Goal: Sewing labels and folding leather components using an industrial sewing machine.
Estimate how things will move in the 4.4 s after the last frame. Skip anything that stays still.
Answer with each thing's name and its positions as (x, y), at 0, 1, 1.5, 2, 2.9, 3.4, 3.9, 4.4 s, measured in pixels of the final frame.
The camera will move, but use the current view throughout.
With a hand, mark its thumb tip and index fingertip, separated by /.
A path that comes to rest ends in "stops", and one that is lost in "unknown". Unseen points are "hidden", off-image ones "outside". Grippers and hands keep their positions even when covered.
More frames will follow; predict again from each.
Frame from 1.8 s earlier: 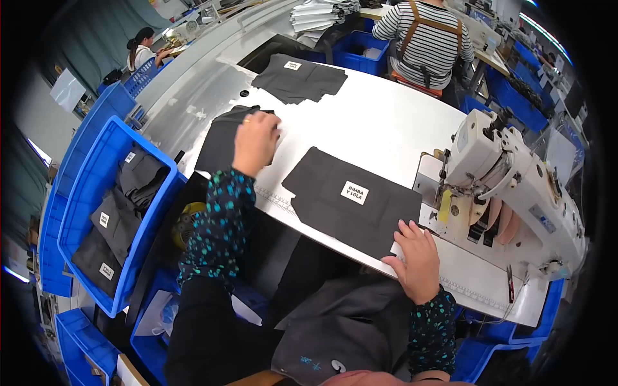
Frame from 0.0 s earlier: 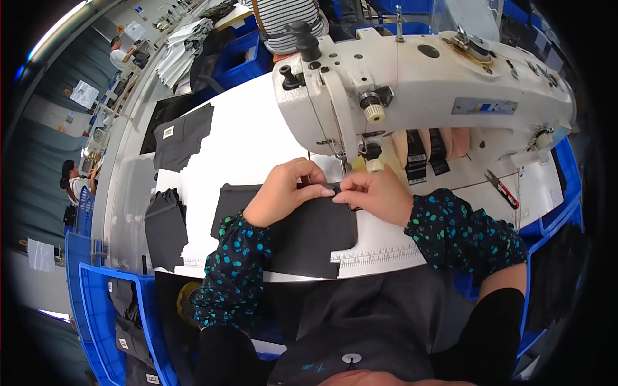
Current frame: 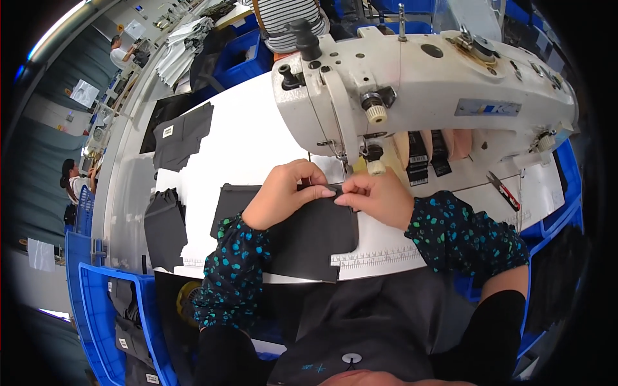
dark gray fabric panels with logo patch: (295, 234) (303, 241) (306, 241) (306, 237) (302, 237) (290, 225) (303, 230) (308, 236)
left hand: (327, 192)/(315, 186) (334, 197)/(329, 186) (334, 195)/(332, 184) (331, 186)/(331, 183) (335, 199)/(334, 195) (326, 178)/(323, 175) (341, 181)/(341, 179) (337, 185)/(335, 182)
right hand: (337, 202)/(343, 197) (347, 195)/(349, 197) (349, 192)/(352, 192) (349, 195)/(352, 192) (347, 200)/(352, 199) (327, 237)/(338, 240) (361, 212)/(356, 204) (365, 220)/(354, 208)

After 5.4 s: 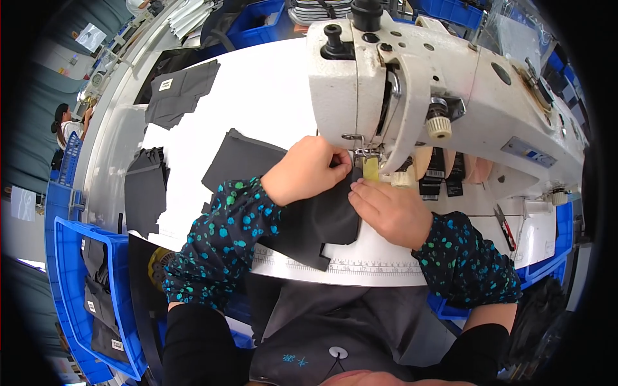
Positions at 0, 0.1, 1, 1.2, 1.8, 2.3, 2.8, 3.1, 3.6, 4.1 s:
dark gray fabric panels with logo patch: (295, 212) (297, 208) (295, 207) (295, 207) (299, 203) (310, 200) (280, 178) (279, 171) (275, 176) (279, 182)
black printed care labels: hidden hidden hidden hidden hidden hidden hidden hidden (456, 161) (380, 202)
left hand: (345, 166)/(343, 163) (346, 161)/(344, 158) (348, 156)/(346, 151) (348, 153)/(347, 148) (347, 153)/(348, 141) (331, 164)/(321, 138) (331, 191)/(350, 177) (329, 182)/(348, 167) (340, 184)/(353, 177) (370, 210)/(370, 219)
right hand: (366, 212)/(356, 196) (368, 207)/(358, 192) (368, 201)/(358, 188) (369, 198)/(359, 185) (367, 200)/(361, 187) (352, 233)/(354, 225) (354, 229)/(351, 217) (356, 218)/(354, 208) (441, 183)/(439, 171) (384, 247)/(385, 235)

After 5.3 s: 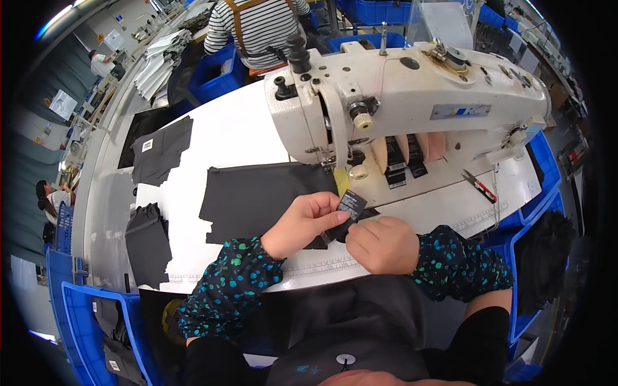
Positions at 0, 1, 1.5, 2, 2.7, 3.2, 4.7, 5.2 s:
black printed care labels: (348, 210) (348, 206) (338, 208) (338, 198) (334, 195) (333, 198) (354, 255) (320, 196)
left hand: (344, 216)/(349, 215) (328, 230)/(329, 221) (323, 217)/(322, 207) (318, 208)/(314, 192) (320, 204)/(315, 194) (323, 205)/(321, 196) (348, 251)/(347, 245) (317, 193)/(313, 190)
right hand: (359, 243)/(363, 238) (361, 209)/(361, 192) (351, 215)/(343, 202) (352, 196)/(347, 189) (355, 198)/(353, 189) (352, 199)/(351, 194) (337, 198)/(334, 191) (341, 236)/(338, 222)

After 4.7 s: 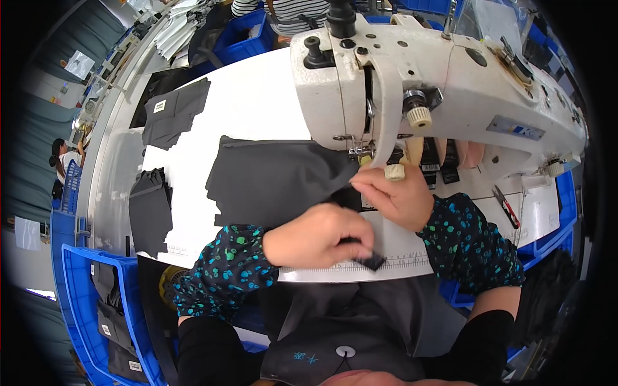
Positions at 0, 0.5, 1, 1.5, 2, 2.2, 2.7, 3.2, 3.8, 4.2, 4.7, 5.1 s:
dark gray fabric panels with logo patch: (280, 185) (264, 178) (304, 211) (308, 209) (306, 210) (303, 210) (267, 178) (301, 194) (274, 174) (281, 175) (278, 178) (273, 170)
black printed care labels: (367, 257) (340, 183) (337, 177) (340, 179) (340, 179) (340, 178) (339, 179) (323, 177) hidden hidden hidden hidden
left hand: (361, 251)/(361, 244) (338, 179)/(333, 174) (323, 168)/(326, 158) (337, 172)/(331, 156) (335, 174)/(332, 155) (332, 171)/(331, 159) (331, 173)/(330, 156) (299, 152)/(298, 128) (331, 200)/(341, 182) (332, 204)/(344, 188) (336, 208)/(354, 189) (335, 190)/(354, 169)
right hand: (359, 190)/(357, 182) (356, 230)/(355, 214) (354, 231)/(355, 216) (360, 228)/(355, 216) (359, 227)/(357, 215) (355, 228)/(356, 215) (363, 200)/(354, 183) (365, 203)/(355, 186) (367, 202)/(362, 189) (368, 201)/(362, 189) (364, 219)/(365, 212) (365, 207)/(365, 196)

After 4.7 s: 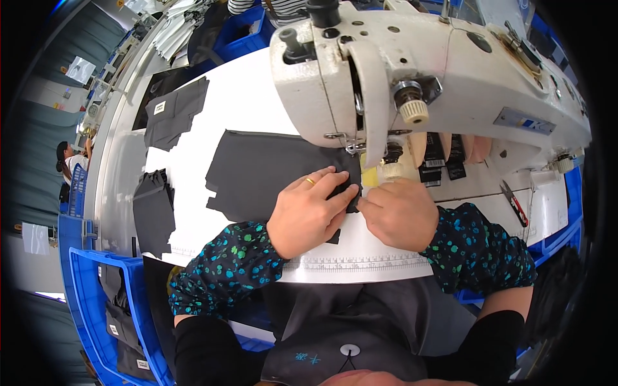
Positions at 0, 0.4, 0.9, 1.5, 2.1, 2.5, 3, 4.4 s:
dark gray fabric panels with logo patch: (272, 179) (269, 170) (270, 169) (273, 169) (267, 156) (264, 151) (262, 157) (308, 227)
left hand: (337, 207)/(355, 187) (335, 187)/(355, 166) (335, 192)/(346, 181) (333, 201)/(347, 184) (329, 185)/(344, 169) (322, 170)/(343, 156) (294, 188)/(299, 162) (335, 178)/(317, 168)
right hand: (366, 217)/(367, 210) (368, 205)/(367, 193) (368, 207)/(366, 197) (371, 199)/(367, 192) (370, 186)/(370, 183) (369, 185)/(370, 184) (358, 210)/(351, 199) (359, 231)/(357, 222)

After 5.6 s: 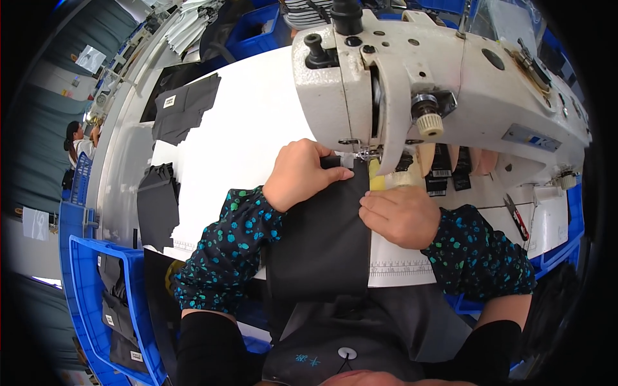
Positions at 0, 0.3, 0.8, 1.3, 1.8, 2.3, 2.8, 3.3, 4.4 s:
dark gray fabric panels with logo patch: (321, 228) (319, 227) (326, 212) (322, 210) (318, 209) (318, 184) (320, 161) (307, 150) (290, 122)
left hand: (346, 172)/(331, 158) (341, 175)/(325, 154) (342, 238)/(349, 206) (342, 217)/(353, 192) (339, 177)/(346, 155) (342, 251)/(355, 232) (338, 213)/(350, 205) (332, 203)/(354, 192) (329, 162)/(343, 156)
right hand: (372, 220)/(370, 214) (372, 229)/(371, 220) (366, 269)/(365, 256) (368, 259)/(360, 244) (366, 235)/(361, 225) (370, 257)/(372, 249) (369, 225)/(364, 219) (369, 204)/(374, 200) (371, 189)/(374, 179)

